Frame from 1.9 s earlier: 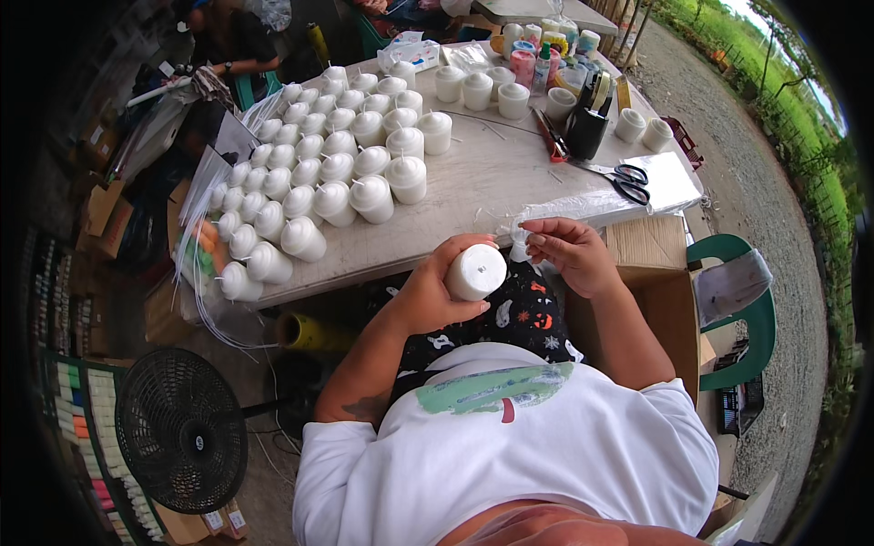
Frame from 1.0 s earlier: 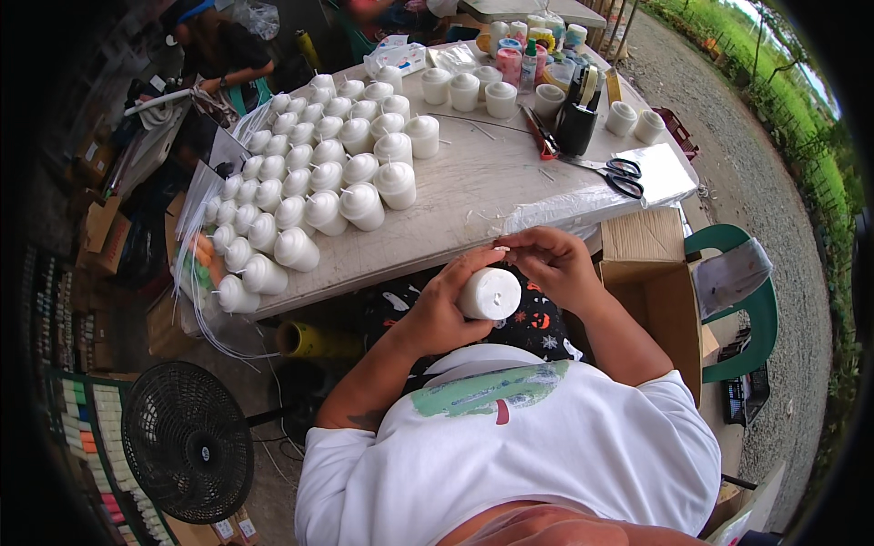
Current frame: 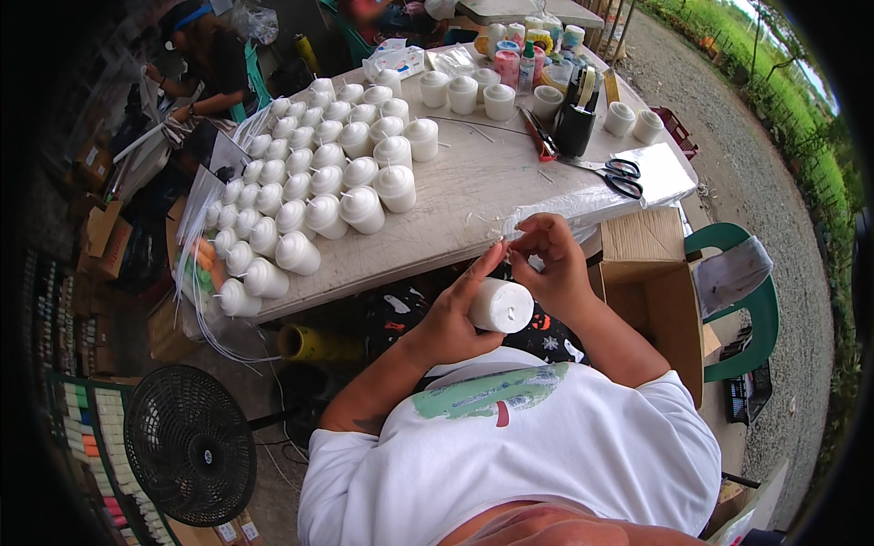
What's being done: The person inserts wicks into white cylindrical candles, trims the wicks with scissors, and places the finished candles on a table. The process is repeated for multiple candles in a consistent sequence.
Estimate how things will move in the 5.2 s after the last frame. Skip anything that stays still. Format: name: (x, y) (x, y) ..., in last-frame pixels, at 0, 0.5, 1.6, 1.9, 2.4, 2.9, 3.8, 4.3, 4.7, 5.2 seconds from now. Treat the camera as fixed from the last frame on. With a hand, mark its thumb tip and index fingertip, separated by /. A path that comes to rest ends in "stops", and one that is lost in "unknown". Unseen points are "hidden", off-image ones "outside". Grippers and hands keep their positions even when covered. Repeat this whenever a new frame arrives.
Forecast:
white cylindrical candle: (501, 306) (485, 286) (480, 281) (479, 278) (474, 279) (474, 279) (480, 286) stops
left hand: (503, 326)/(497, 245) (496, 313)/(490, 256) (499, 313)/(486, 254) (493, 300)/(477, 247) (493, 290)/(469, 245) (487, 290)/(466, 246) (490, 304)/(478, 253) (494, 312)/(484, 260) stops
right hand: (509, 257)/(519, 228) (520, 257)/(523, 237) (517, 290)/(494, 267) (514, 296)/(502, 255) (486, 303)/(500, 273) (503, 285)/(502, 272) (518, 292)/(504, 274) (511, 294)/(500, 280) stops

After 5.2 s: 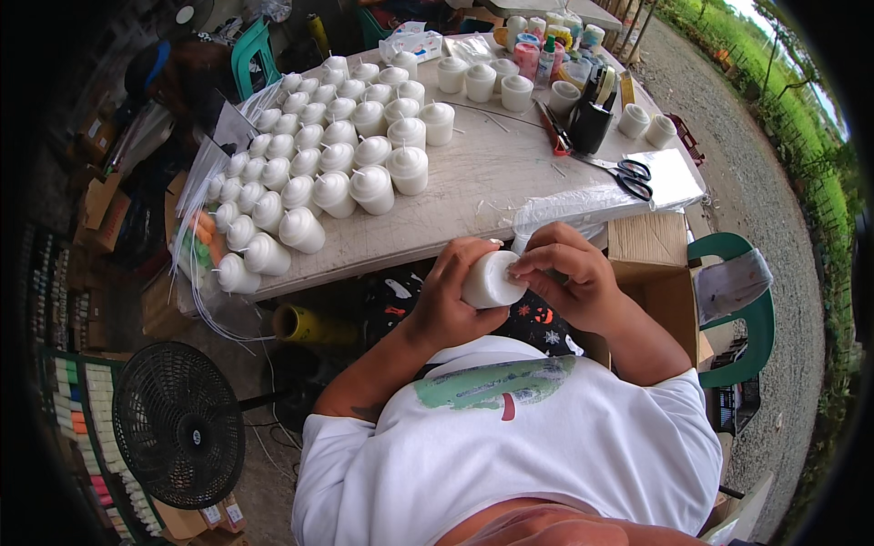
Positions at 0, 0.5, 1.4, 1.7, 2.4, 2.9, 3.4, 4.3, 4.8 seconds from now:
left hand: (502, 300)/(494, 245) (500, 296)/(487, 243) (516, 297)/(496, 252) (514, 303)/(496, 249) (507, 301)/(489, 250) (518, 313)/(493, 255) (513, 310)/(492, 280) (510, 304)/(488, 280) (508, 301)/(488, 278)
right hand: (520, 284)/(517, 270) (514, 285)/(514, 268) (523, 298)/(505, 274) (516, 304)/(505, 282) (521, 290)/(508, 271) (520, 286)/(508, 281) (517, 286)/(513, 280) (513, 276)/(517, 263) (516, 283)/(513, 264)

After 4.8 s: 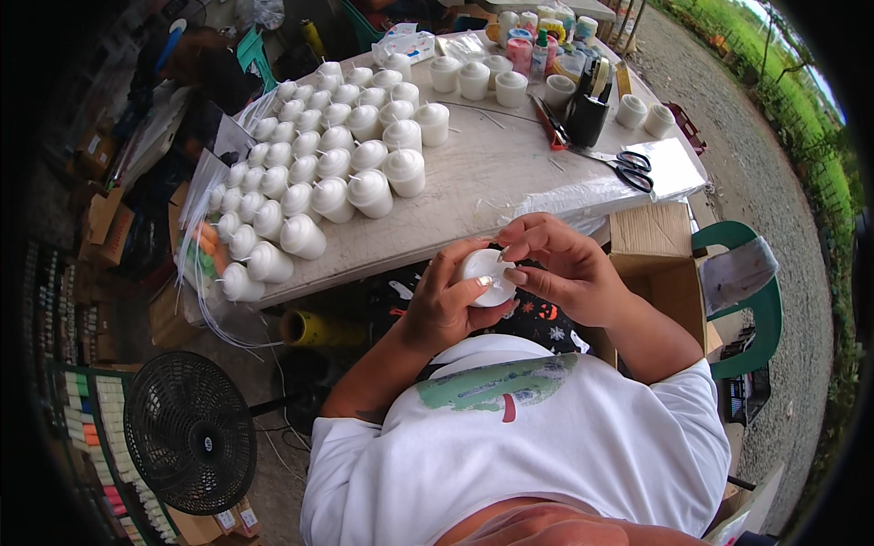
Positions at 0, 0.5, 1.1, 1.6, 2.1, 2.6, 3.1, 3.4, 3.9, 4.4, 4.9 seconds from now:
right hand: (516, 282)/(511, 263) (516, 286)/(514, 276) (514, 282)/(513, 268) (513, 284)/(511, 269) (512, 287)/(508, 275) (518, 285)/(516, 280) (511, 275)/(512, 258) (518, 273)/(511, 260) stops

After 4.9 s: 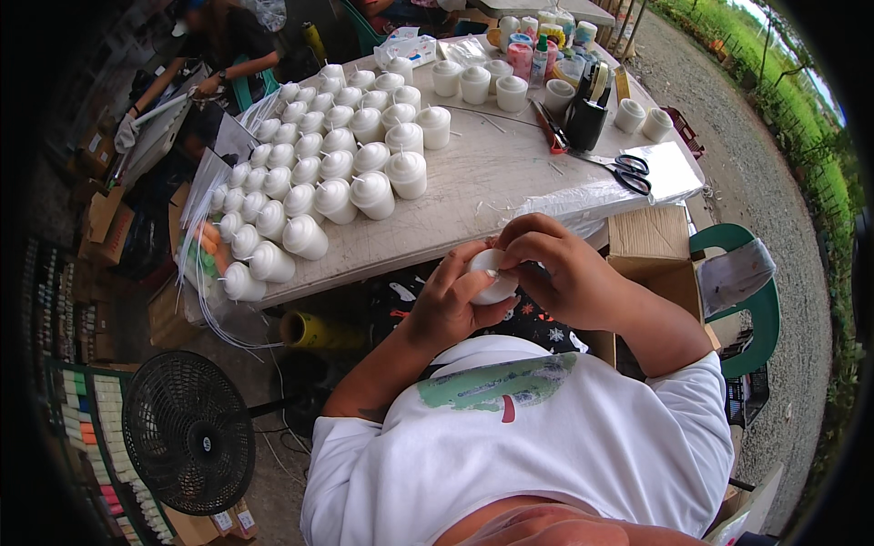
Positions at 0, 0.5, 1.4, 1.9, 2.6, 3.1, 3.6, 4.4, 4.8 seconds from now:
white cylindrical candle: (490, 276) (485, 276) (484, 273) (483, 263) (486, 261) (483, 260) (486, 266) (478, 252) (475, 250)
left hand: (512, 300)/(491, 272) (510, 299)/(486, 263) (510, 289)/(487, 244) (508, 287)/(482, 237) (509, 282)/(479, 257) (506, 284)/(470, 256) (511, 289)/(480, 265) (504, 275)/(473, 222) (498, 265)/(476, 225)
right hand: (516, 275)/(511, 265) (530, 294)/(504, 269) (524, 295)/(504, 270) (519, 294)/(493, 265) (522, 290)/(505, 257) (480, 288)/(475, 272) (483, 286)/(477, 274) (631, 178)/(623, 166) (633, 187)/(630, 173)

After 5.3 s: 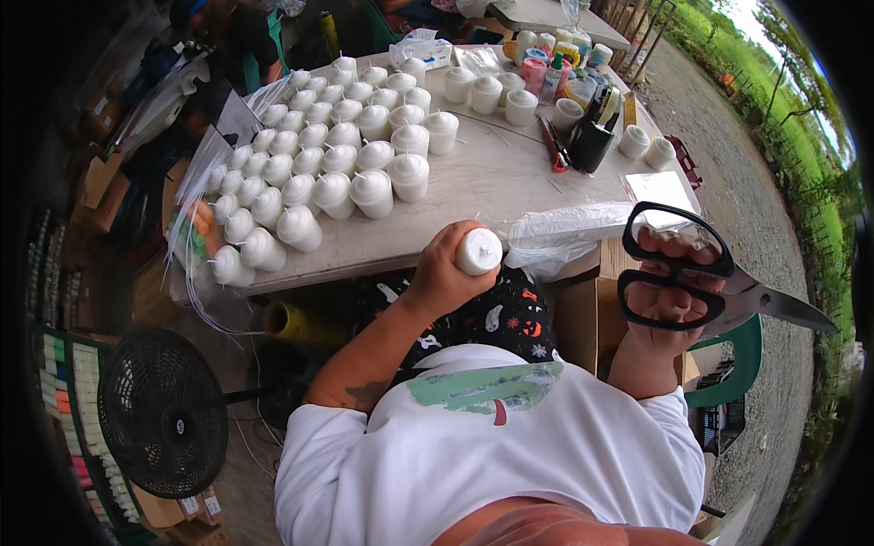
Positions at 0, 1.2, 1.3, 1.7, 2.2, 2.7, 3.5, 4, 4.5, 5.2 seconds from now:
white cylindrical candle: (478, 253) (479, 259) (485, 256) (472, 256) (478, 257) (472, 253) (414, 207) (422, 202) (416, 216) (357, 217)
black-handled scissors: (717, 284) (664, 262) (574, 247) (664, 268) (563, 234) (676, 218) (593, 229) (505, 284) (573, 244) (527, 184)
left hand: (497, 268)/(484, 229) (495, 272)/(487, 231) (494, 273)/(486, 231) (496, 273)/(485, 234) (496, 276)/(486, 232) (493, 270)/(480, 230) (401, 196)/(422, 177) (396, 183)/(428, 172) (425, 237)/(410, 190) (416, 263)/(429, 235)
right hand: (576, 283)/(582, 252) (586, 285)/(600, 248) (544, 292)/(552, 259) (555, 283)/(559, 248) (519, 284)/(517, 250) (618, 246)/(633, 206) (573, 294)/(553, 264) (505, 309)/(492, 305) (564, 269)/(568, 261) (537, 199)/(550, 182)

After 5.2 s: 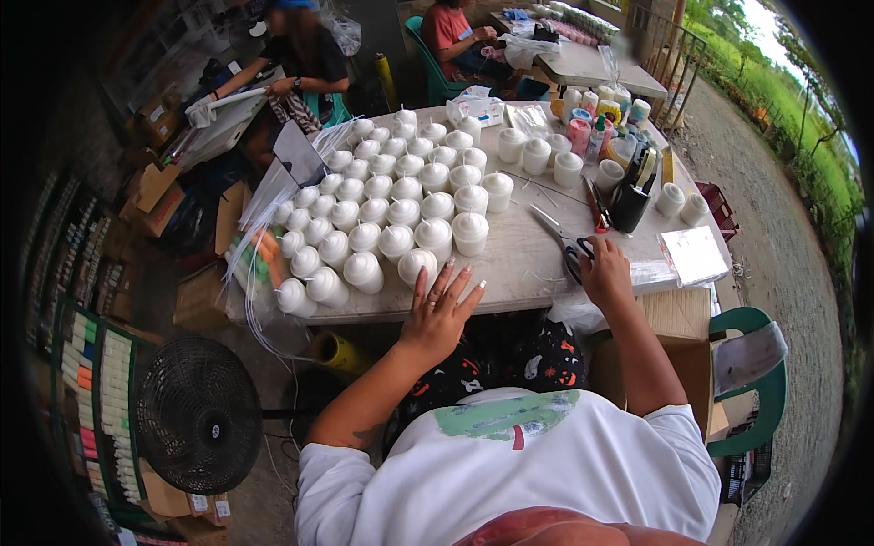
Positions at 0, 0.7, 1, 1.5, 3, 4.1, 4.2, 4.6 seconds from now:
long white wick string: hidden hidden hidden hidden (372, 210) (612, 335) (607, 313) (576, 302)
left hand: (464, 315)/(478, 290) (501, 303)/(503, 263) (306, 301)/(308, 268) (264, 221)/(259, 221) (394, 308)/(398, 265) (423, 298)/(425, 289) (409, 255)/(416, 246) (266, 317)/(263, 318)
right hand: (576, 257)/(588, 241) (536, 208)/(540, 191) (542, 224)/(544, 200) (548, 247)/(550, 222) (530, 253)/(478, 278) (790, 355)/(787, 339) (791, 335)/(784, 317) (743, 276)/(735, 259)

